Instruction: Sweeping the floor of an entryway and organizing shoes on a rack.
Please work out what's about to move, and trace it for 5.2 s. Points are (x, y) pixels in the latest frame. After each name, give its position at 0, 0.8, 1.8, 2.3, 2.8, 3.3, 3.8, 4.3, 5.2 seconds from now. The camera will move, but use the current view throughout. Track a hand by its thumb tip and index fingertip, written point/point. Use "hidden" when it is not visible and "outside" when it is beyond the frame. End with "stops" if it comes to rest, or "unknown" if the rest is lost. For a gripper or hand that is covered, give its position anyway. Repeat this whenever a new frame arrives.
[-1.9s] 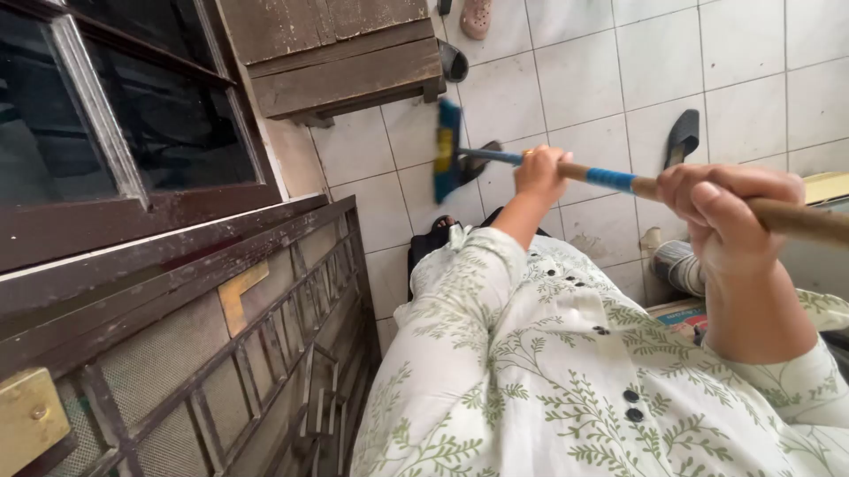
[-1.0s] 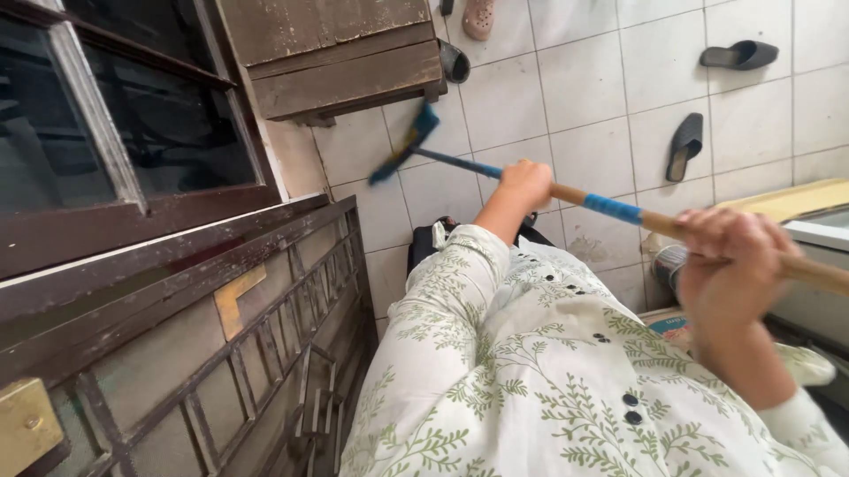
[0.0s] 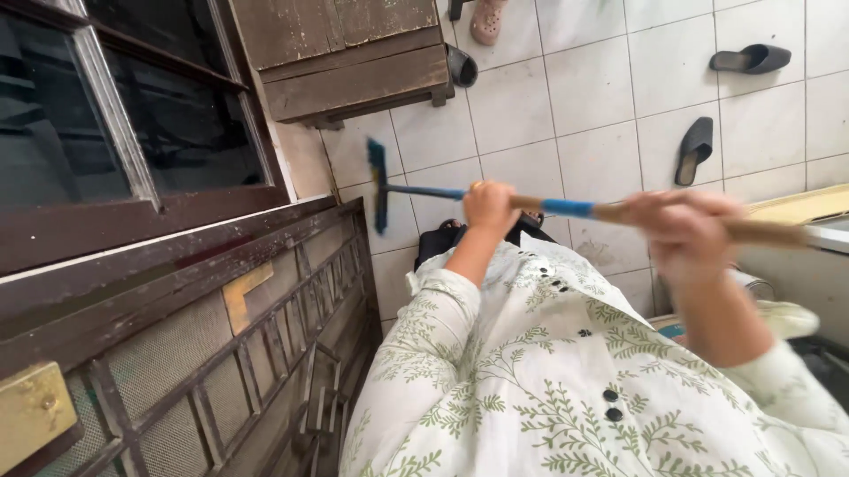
blue broom with wooden handle: (511, 201) (528, 193) (730, 71) (711, 14) outside outside outside outside outside
speckled dark gray slide sandal: (460, 66) (460, 66) (460, 66) (460, 66) (460, 66) (460, 66) (472, 22) outside outside
left hand: (517, 202)/(511, 201) (540, 182)/(533, 190) (691, 73)/(672, 89) (664, 49)/(660, 50) outside outside outside outside/(576, 13) outside
right hand: (683, 210)/(664, 221) (726, 212)/(726, 243) outside outside outside outside outside outside outside

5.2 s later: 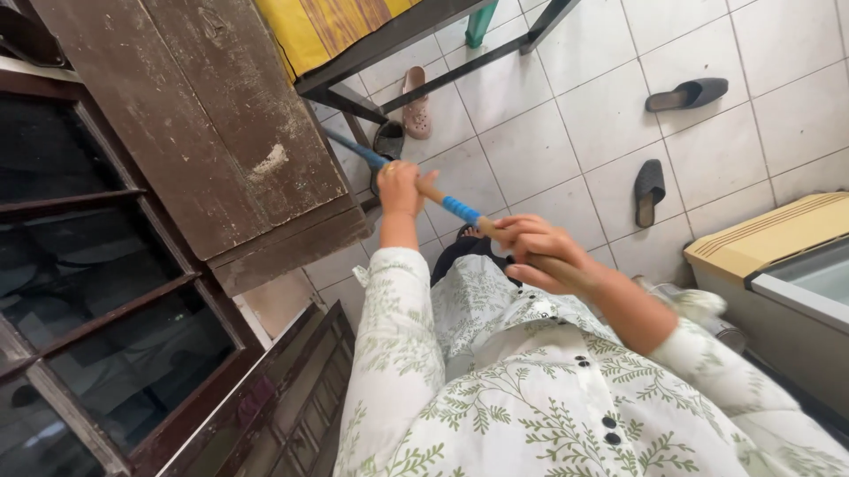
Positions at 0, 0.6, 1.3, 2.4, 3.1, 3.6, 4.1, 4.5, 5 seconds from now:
blue broom with wooden handle: (422, 188) (451, 186) (444, 184) (455, 222) (452, 200) (503, 169) (606, 218) (560, 216) (560, 194)
speckled dark gray slide sandal: (387, 143) (387, 143) (387, 143) (406, 161) (402, 176) (417, 206) (445, 207) (473, 209) (635, 154)
pink clog: hidden (344, 152) (344, 143) (376, 159) (355, 189) (381, 232) (417, 224) (445, 226) (545, 177)
left hand: (435, 176)/(417, 180) (452, 173)/(442, 178) (432, 175)/(427, 166) (469, 197)/(454, 219) (438, 191)/(430, 214) (495, 184)/(487, 198) (622, 248)/(614, 254) (576, 237)/(568, 243) (572, 222)/(567, 218)
right hand: (509, 271)/(526, 265) (578, 212)/(575, 217) (549, 183)/(551, 181) (587, 340)/(613, 326) (551, 336)/(567, 338) (777, 262)/(755, 294) outside (828, 335)/(805, 368) outside/(828, 327)

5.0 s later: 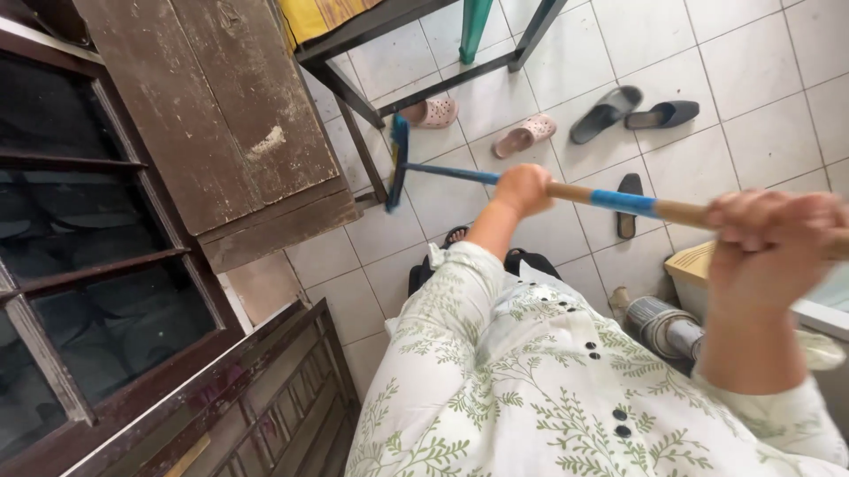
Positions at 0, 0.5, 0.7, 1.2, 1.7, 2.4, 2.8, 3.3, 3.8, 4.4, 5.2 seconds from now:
blue broom with wooden handle: (547, 189) (610, 181) (575, 199) (549, 170) (352, 97) (354, 39) (353, 31) stops
speckled dark gray slide sandal: (605, 114) (616, 101) stops
pink clog: (430, 113) (534, 88) (594, 74) stops
left hand: (551, 191)/(547, 188) (620, 192)/(619, 188) (581, 204)/(581, 200) (574, 161)/(558, 173) (414, 75)/(417, 90) (394, 24)/(378, 30) (459, 89)/(438, 72) (549, 219)/(545, 193) (575, 303)/(582, 277) (574, 279)/(577, 253) (618, 170)/(623, 144)
right hand: (821, 198)/(773, 248) (789, 221)/(757, 260) (782, 209)/(764, 254) (690, 246)/(683, 221) (487, 139)/(503, 97) (455, 94)/(463, 45) (478, 121)/(502, 79) (558, 231)/(591, 216) (579, 313)/(614, 311) (604, 328)/(638, 325) (669, 218)/(691, 211)

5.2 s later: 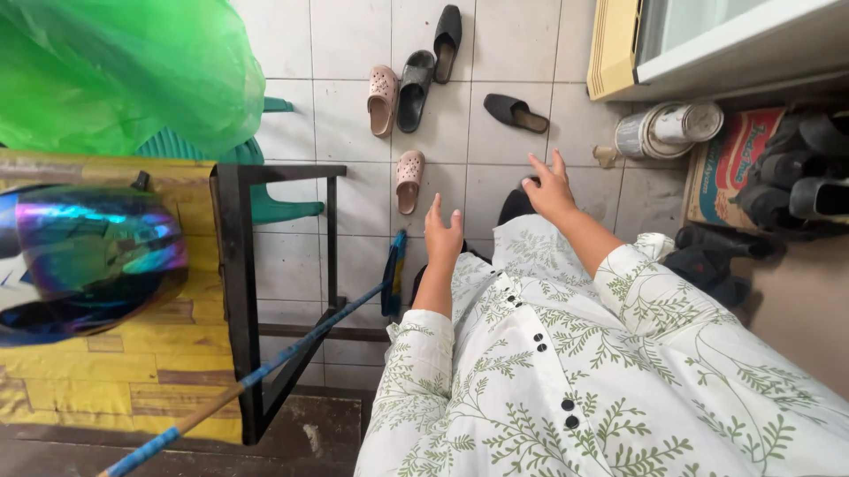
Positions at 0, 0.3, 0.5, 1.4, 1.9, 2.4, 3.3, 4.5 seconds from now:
black quilted slipper: (447, 42) (447, 42) (447, 42) (447, 42) (445, 77) (464, 77) (503, 78) (662, 330)
black quilted slipper: (516, 113) (516, 113) (516, 113) (516, 113) (516, 113) (516, 113) (489, 109) (607, 304)
left hand: (456, 212)/(435, 193) (466, 156)/(440, 136) (470, 129)/(443, 112) (445, 115)/(430, 103) (451, 109)/(438, 96) (467, 112)/(456, 98) (502, 124)/(494, 106) (572, 321)/(602, 302)
right hand: (524, 181)/(529, 154) (503, 124)/(500, 94) (488, 93)/(485, 65) (456, 82)/(455, 63) (440, 64)/(441, 56) (499, 57)/(502, 57) (506, 118)/(508, 108) (613, 315)/(616, 327)

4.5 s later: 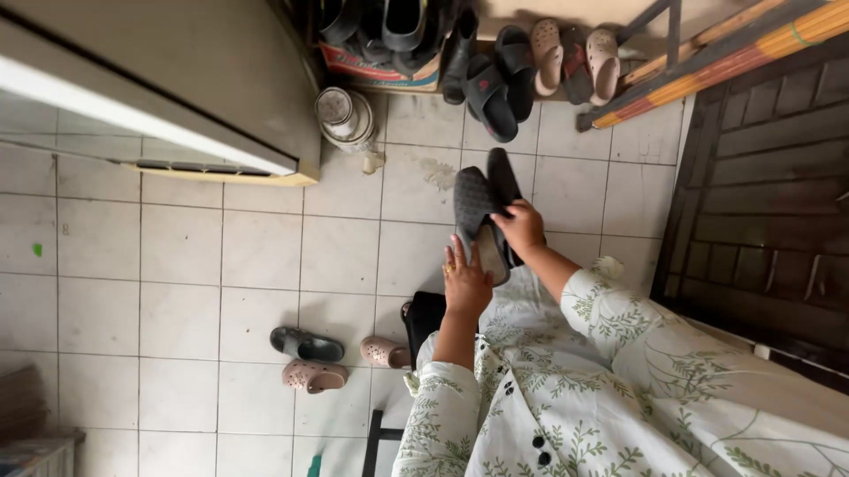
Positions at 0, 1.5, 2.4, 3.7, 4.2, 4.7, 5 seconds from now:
black quilted slipper: (503, 179) (585, 27) (570, 49) stops
black quilted slipper: (479, 221) (561, 57) (542, 51) stops
black slide sandal with red logo: (490, 98) (490, 98) (493, 76) (470, 73) stops
left hand: (489, 272)/(471, 239) (552, 131)/(540, 112) (500, 127)/(499, 121) (447, 293)/(429, 296) (391, 370)/(375, 375) (370, 407)/(363, 415) (372, 404)/(368, 411)
right hand: (491, 215)/(505, 209) (571, 54)/(581, 53) (509, 66)/(508, 49) (445, 233)/(415, 209) (382, 337)/(350, 335) (336, 376)/(311, 385) (326, 376)/(305, 381)

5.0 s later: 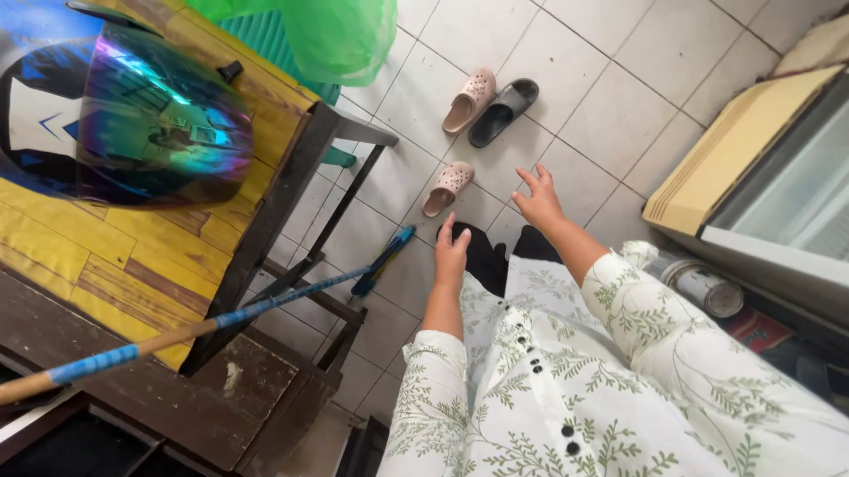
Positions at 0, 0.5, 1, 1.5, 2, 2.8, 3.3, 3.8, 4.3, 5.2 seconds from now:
speckled dark gray slide sandal: (503, 113) (503, 113) (503, 113) (503, 113) (503, 113) (526, 104) (581, 155) (663, 273) (649, 422) (638, 460)
pink clog: (468, 101) (468, 101) (468, 101) (472, 109) (483, 108) (497, 116) (548, 167) (623, 269) (637, 420) (638, 451)
pink clog: (447, 188) (447, 188) (447, 188) (445, 176) (452, 123) (464, 127) (501, 157) (601, 220) (643, 369) (633, 409)
left hand: (468, 228)/(454, 211) (446, 208)/(436, 198) (467, 187)/(459, 175) (460, 189)/(455, 177) (477, 138)/(459, 124) (480, 139)/(477, 131) (517, 179)/(517, 166) (593, 246)/(597, 238) (627, 387)/(630, 378) (624, 427)/(632, 424)
right hand: (512, 193)/(517, 166) (477, 188)/(478, 168) (480, 124)/(480, 102) (478, 121)/(483, 108) (487, 142)/(488, 131) (520, 135)/(525, 121) (562, 193)/(573, 180) (609, 286)/(629, 285) (604, 412)/(623, 417) (603, 450)/(617, 452)

